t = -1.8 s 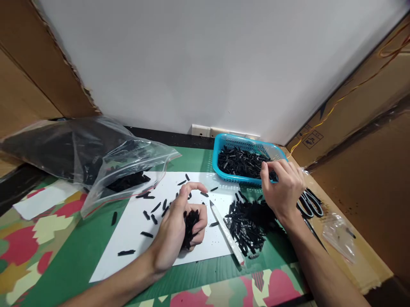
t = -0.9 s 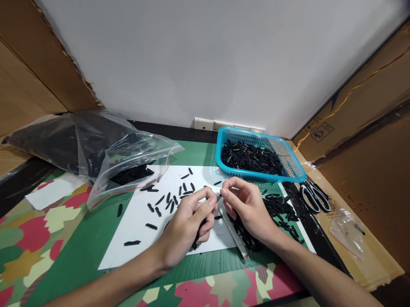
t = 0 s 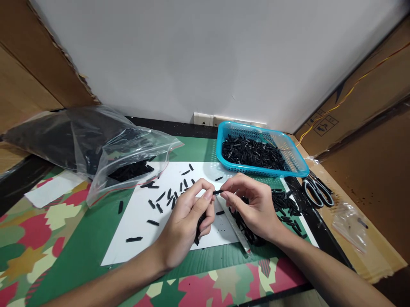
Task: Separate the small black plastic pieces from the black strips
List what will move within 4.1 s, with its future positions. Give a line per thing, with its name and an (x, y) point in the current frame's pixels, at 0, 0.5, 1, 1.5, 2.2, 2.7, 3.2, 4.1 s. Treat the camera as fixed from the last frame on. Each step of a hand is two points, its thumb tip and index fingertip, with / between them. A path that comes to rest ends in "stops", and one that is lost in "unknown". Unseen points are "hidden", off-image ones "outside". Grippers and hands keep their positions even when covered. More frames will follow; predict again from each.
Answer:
left hand: (214, 188)/(213, 202) (213, 189)/(212, 205) (212, 189)/(211, 207) (213, 190)/(210, 207) (211, 188)/(215, 204) (202, 184)/(223, 191) (206, 182)/(221, 195) (214, 188)/(210, 210)
right hand: (223, 194)/(221, 193) (222, 194)/(220, 195) (223, 195)/(220, 197) (223, 195)/(221, 197) (255, 172)/(250, 174) (217, 207)/(214, 207) (215, 211)/(210, 215) (223, 193)/(222, 194)

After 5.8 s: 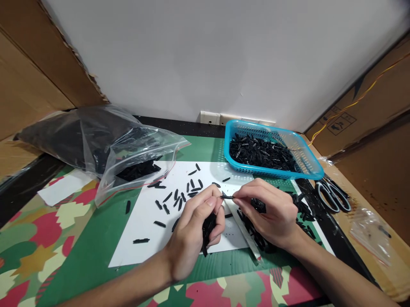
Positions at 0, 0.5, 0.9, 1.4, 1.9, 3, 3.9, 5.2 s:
left hand: (219, 195)/(216, 216) (222, 195)/(218, 215) (223, 196)/(220, 214) (226, 198)/(222, 213) (210, 184)/(222, 198) (224, 191)/(221, 210) (224, 193)/(222, 209) (214, 186)/(224, 199)
right hand: (238, 199)/(234, 202) (237, 202)/(233, 202) (236, 203)/(229, 200) (236, 204)/(230, 202) (267, 165)/(265, 162) (234, 195)/(234, 196) (233, 194)/(227, 195) (268, 162)/(269, 156)

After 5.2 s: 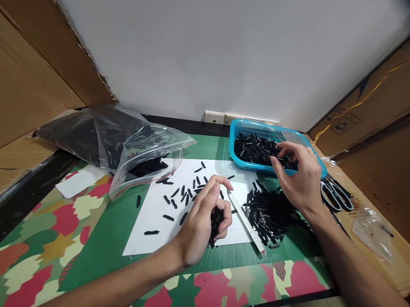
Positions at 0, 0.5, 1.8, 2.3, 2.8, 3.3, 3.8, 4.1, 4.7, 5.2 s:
short black strip: hidden hidden (233, 194) (234, 191) (236, 194) (263, 175) hidden hidden hidden hidden
left hand: (220, 182)/(230, 194) (223, 183)/(233, 189) (231, 188)/(229, 206) (231, 188)/(228, 206) (234, 191)/(231, 207) (222, 183)/(228, 201) (220, 180)/(232, 193) (222, 182)/(232, 191) (233, 189)/(227, 211) (232, 188)/(226, 206)
right hand: (272, 159)/(273, 154) (226, 214)/(227, 218) (237, 196)/(235, 198) (244, 183)/(239, 198) (239, 191)/(239, 205) (268, 173)/(266, 183) (244, 194)/(243, 192) (222, 221)/(226, 227) (237, 188)/(236, 196) (236, 193)/(234, 192)

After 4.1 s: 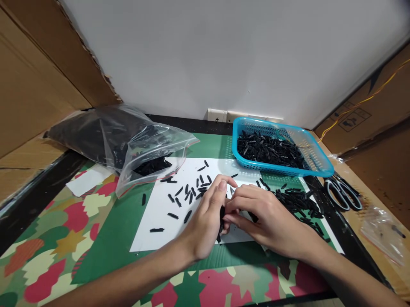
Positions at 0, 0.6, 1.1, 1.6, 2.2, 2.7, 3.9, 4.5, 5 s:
short black strip: hidden (237, 192) (236, 191) (246, 178) hidden hidden hidden hidden hidden
left hand: (225, 180)/(236, 190) (236, 187)/(230, 209) (235, 187)/(230, 205) (229, 183)/(229, 198) (223, 180)/(243, 187) (233, 182)/(236, 198) (234, 188)/(235, 199) (231, 185)/(234, 197) (224, 178)/(237, 188)
right hand: (226, 219)/(229, 225) (240, 187)/(239, 194) (240, 191)/(237, 190) (254, 180)/(250, 180) (228, 214)/(226, 215) (242, 196)/(243, 198) (244, 189)/(241, 194) (245, 190)/(243, 190) (251, 189)/(247, 189)

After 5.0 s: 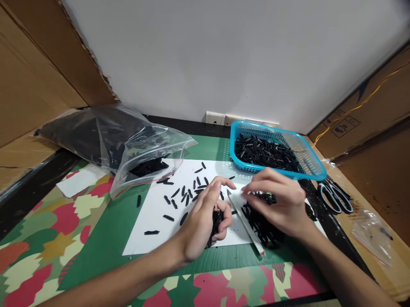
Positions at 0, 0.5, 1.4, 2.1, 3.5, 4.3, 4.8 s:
bunch of short black strips: (216, 223) (220, 231) (219, 222) (217, 228) (215, 224) (218, 225) hidden
left hand: (221, 180)/(234, 190) (230, 186)/(238, 188) (233, 192)/(231, 211) (236, 191)/(225, 212) (237, 192)/(233, 207) (235, 190)/(228, 212) (236, 191)/(226, 212)
right hand: (248, 192)/(244, 191) (223, 225)/(224, 233) (239, 199)/(237, 195) (242, 197)/(237, 196) (240, 195)/(240, 196) (240, 194)/(239, 199) (245, 197)/(242, 201)

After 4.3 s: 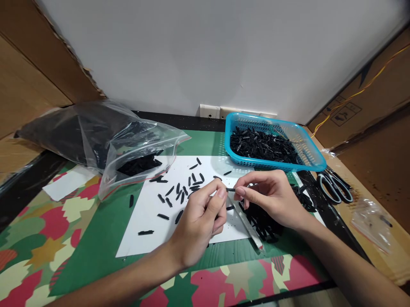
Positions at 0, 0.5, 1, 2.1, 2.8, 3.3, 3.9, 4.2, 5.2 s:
bunch of short black strips: (212, 224) hidden hidden (210, 215) (208, 216) (211, 222) (211, 220) (210, 219) (207, 216)
left hand: (229, 187)/(223, 209) (230, 187)/(221, 209) (234, 194)/(224, 213) (218, 176)/(226, 194) (226, 180)/(224, 198) (227, 185)/(225, 204) (227, 183)/(224, 199) (227, 183)/(223, 200) (218, 176)/(223, 191)
right hand: (235, 190)/(234, 195) (240, 193)/(237, 198) (239, 193)/(234, 197) (209, 239)/(210, 231) (238, 198)/(233, 194) (238, 196)/(234, 193) (237, 192)/(231, 190) (237, 193)/(232, 191) (262, 161)/(258, 159)

